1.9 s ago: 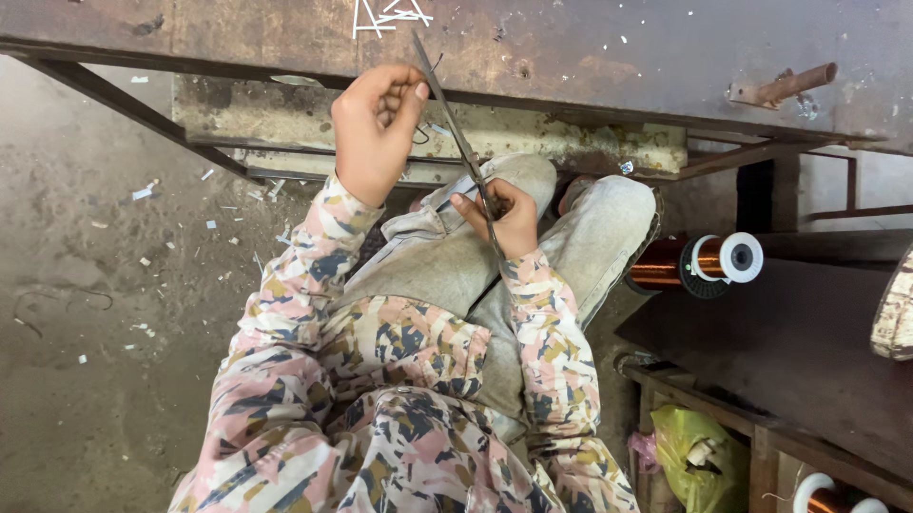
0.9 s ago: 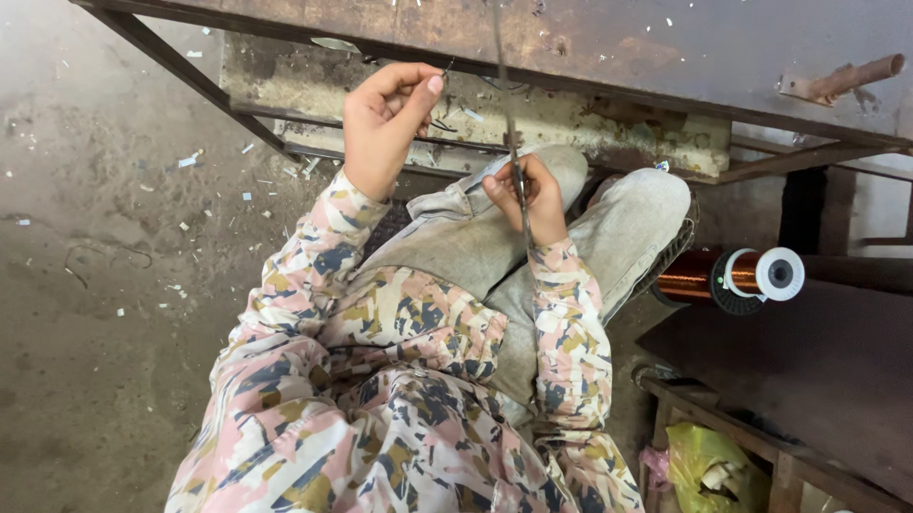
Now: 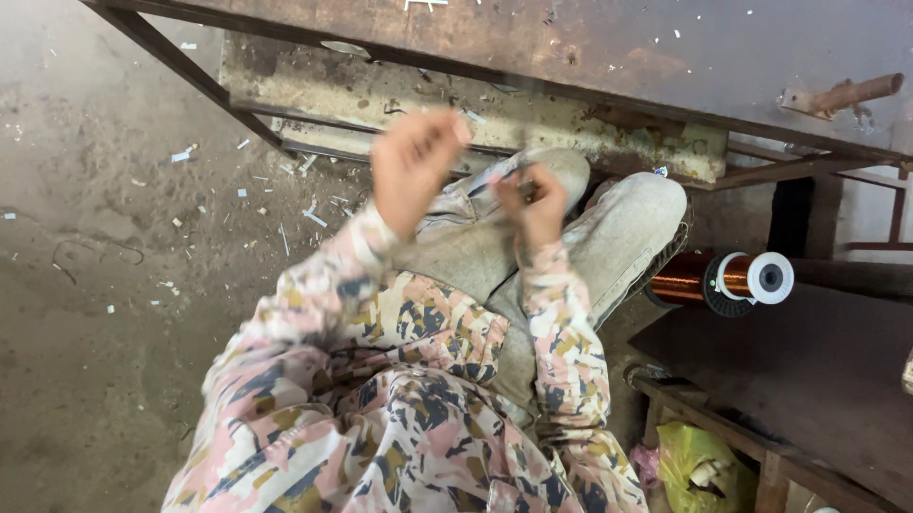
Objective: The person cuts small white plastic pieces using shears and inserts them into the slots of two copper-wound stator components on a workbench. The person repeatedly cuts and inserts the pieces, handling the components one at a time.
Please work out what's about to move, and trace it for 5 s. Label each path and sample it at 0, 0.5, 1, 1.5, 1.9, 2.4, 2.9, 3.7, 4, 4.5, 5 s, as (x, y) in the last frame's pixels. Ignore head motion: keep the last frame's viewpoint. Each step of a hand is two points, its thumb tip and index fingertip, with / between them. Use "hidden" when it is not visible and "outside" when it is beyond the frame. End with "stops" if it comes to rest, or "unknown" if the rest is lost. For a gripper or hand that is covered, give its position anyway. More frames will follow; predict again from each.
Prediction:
large metal shears: (522, 148) (520, 151) (510, 142) (505, 142) (475, 144) (390, 147) (338, 119) (332, 118) (337, 121) stops
short thin black wire: (437, 94) (429, 91) (422, 88) (385, 74) (354, 61) (226, 75) (226, 57) (246, 78) (255, 120) (269, 126) (272, 132)
left hand: (467, 146)/(466, 135) (442, 114)/(446, 103) (406, 93)/(416, 83) (395, 98)/(394, 67) (341, 75)/(338, 54) (196, 69)/(179, 39) (222, 57)/(150, 34) (238, 84)/(175, 77) (244, 87)/(182, 84) (267, 98)/(209, 92) (266, 106)/(209, 101)
right hand: (495, 178)/(513, 188) (488, 185)/(509, 179) (483, 187)/(500, 178) (480, 190)/(499, 181) (460, 194)/(474, 178) (383, 186)/(401, 141) (343, 169)/(355, 143) (349, 161)/(385, 158) (345, 156)/(378, 159) (343, 169)/(374, 159) (342, 150)/(373, 150)

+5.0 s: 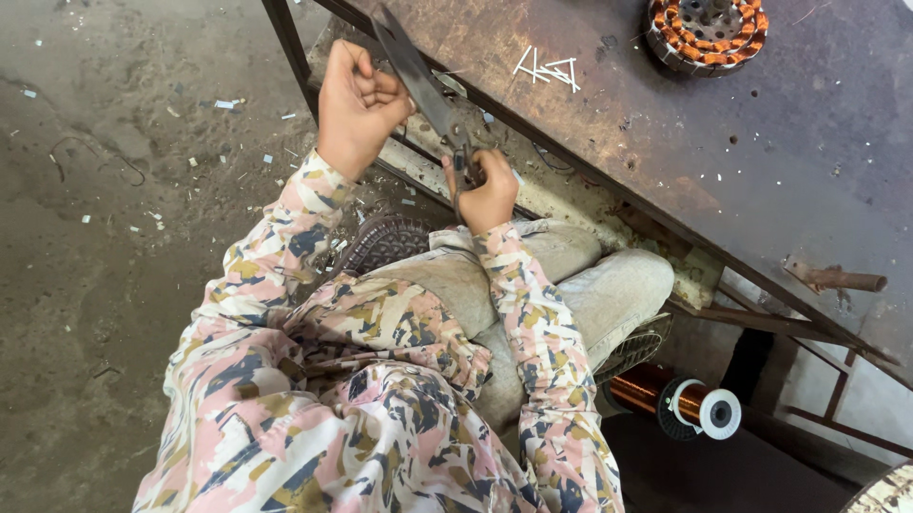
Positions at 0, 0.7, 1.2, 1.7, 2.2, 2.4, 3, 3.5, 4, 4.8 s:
large metal shears: (454, 134) (466, 142) (521, 338) stops
short thin black wire: (405, 120) (377, 90) (475, 166) (576, 244) (631, 285) (671, 268) (823, 39) (806, 25) (806, 14) (812, 31)
left hand: (411, 97)/(369, 72) (367, 64)/(348, 7) (453, 123)/(445, 75) (601, 252)/(631, 227) (624, 284)/(645, 244) (663, 260)/(675, 221) (811, 20)/outside (796, 10)/outside outside (798, 25)/outside
right hand: (446, 158)/(471, 169) (451, 182)/(478, 165) (557, 389)/(558, 344) (617, 344)/(647, 324) (629, 295)/(644, 293) (674, 278)/(685, 284) (829, 77)/(840, 85) (812, 59)/(825, 62) (811, 70)/(852, 57) (846, 57)/(805, 100)

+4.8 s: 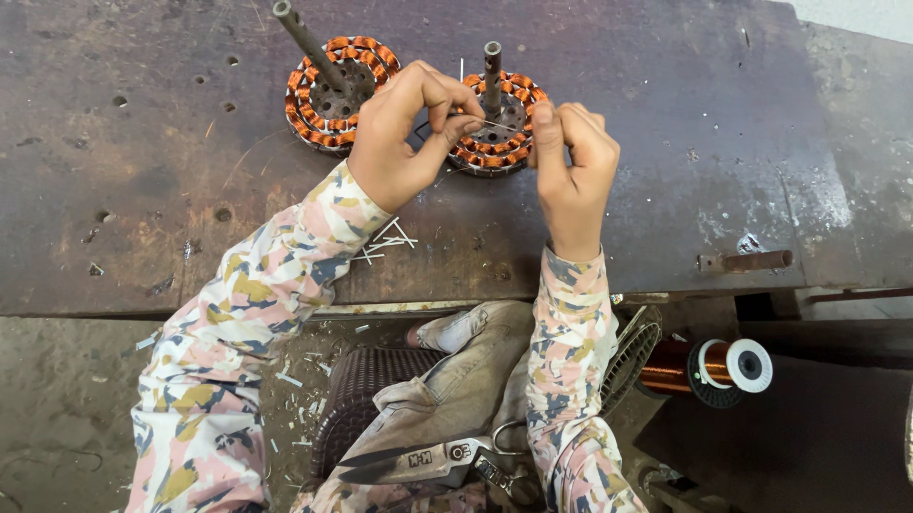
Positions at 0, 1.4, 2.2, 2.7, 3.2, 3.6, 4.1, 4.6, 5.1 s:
short thin black wire: (484, 121) (469, 113) (475, 108) (466, 100) (422, 55) (446, 91) (468, 108) (467, 108) (445, 85)
left hand: (472, 117)/(432, 119) (465, 109)/(422, 106) (467, 108)/(423, 105) (454, 93)/(411, 98) (421, 59)/(375, 58) (441, 87)/(393, 76) (458, 105)/(412, 95) (455, 99)/(411, 96) (437, 78)/(391, 78)
right hand: (540, 106)/(541, 149) (547, 108)/(552, 105) (514, 128)/(524, 128) (518, 128)/(522, 139) (570, 109)/(563, 136) (496, 134)/(531, 106) (496, 136)/(509, 126) (501, 133)/(508, 145) (530, 118)/(534, 134)

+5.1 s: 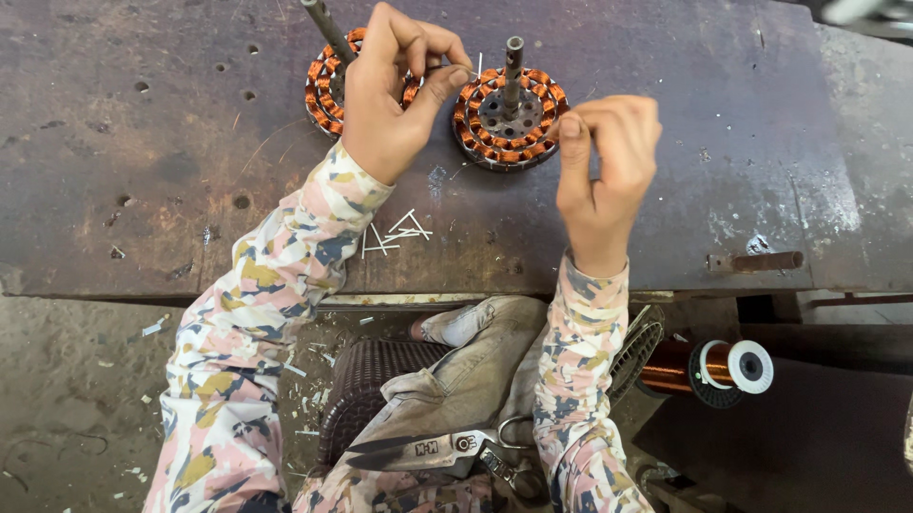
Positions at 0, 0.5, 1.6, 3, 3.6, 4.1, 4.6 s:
short thin black wire: (469, 74) (488, 96) (478, 78) (487, 103) (478, 101) (471, 95) hidden
left hand: (462, 67)/(416, 65) (475, 90)/(430, 82) (462, 67)/(413, 67) (473, 95)/(431, 91) (467, 86)/(418, 82) (456, 78)/(408, 66) outside/(338, 4)
right hand: (556, 111)/(559, 128) (525, 126)/(542, 113) (524, 130)/(530, 144) (504, 123)/(513, 116) (482, 139)/(489, 148) (479, 146)/(491, 157) (578, 137)/(575, 144)

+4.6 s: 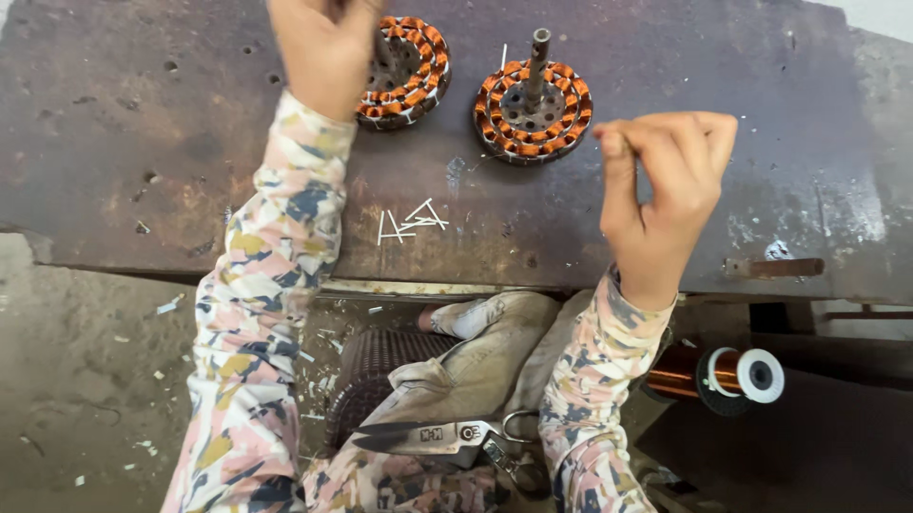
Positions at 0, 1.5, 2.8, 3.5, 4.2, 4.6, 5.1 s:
short thin black wire: hidden (516, 118) (514, 88) (509, 106) (517, 127) (515, 134) (515, 145)
left hand: outside (501, 111)/(482, 81) (501, 106)/(509, 77) (501, 104)/(509, 97) (507, 125)/(529, 61) (508, 131)/(533, 67) (510, 146)/(537, 83)
right hand: (603, 135)/(600, 142) (546, 130)/(563, 115) (606, 125)/(588, 119) (496, 131)/(503, 98) (493, 148)/(508, 151) (489, 166)/(510, 156) (484, 179)/(512, 181)

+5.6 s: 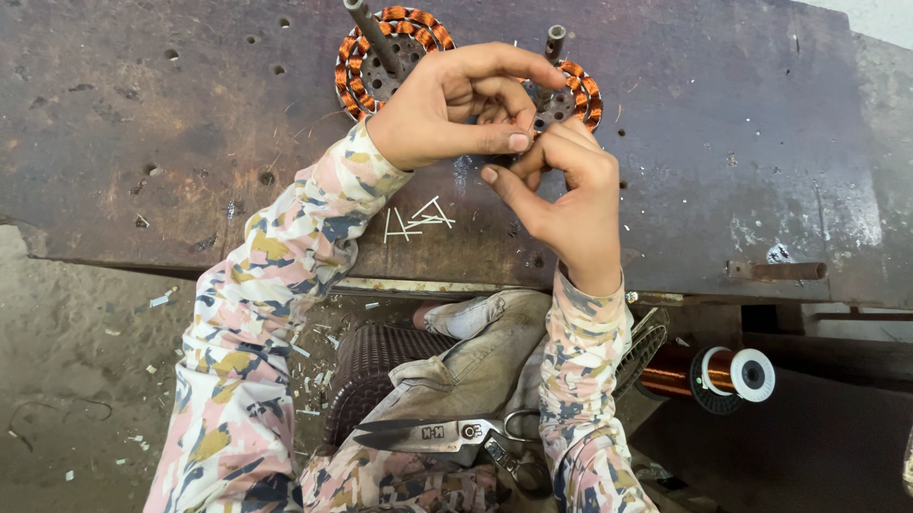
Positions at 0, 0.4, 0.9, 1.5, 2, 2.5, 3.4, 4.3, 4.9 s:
short thin black wire: (528, 144) (527, 146) (526, 146) (519, 144) (516, 131) (515, 130) (508, 124) (496, 94) hidden
left hand: (520, 145)/(552, 81) (519, 148)/(552, 83) (521, 149)/(547, 77) (511, 130)/(530, 62) (509, 114)/(520, 36) (509, 109)/(515, 27) (497, 95)/outside (486, 82)/(479, 60) (427, 42)/outside
right hand: (493, 172)/(524, 179) (496, 167)/(522, 171) (497, 177)/(510, 174) (501, 179)/(532, 182) (524, 154)/(530, 153) (516, 158)/(527, 156) (509, 153)/(494, 156) (492, 171)/(498, 166) (477, 162)/(466, 159)

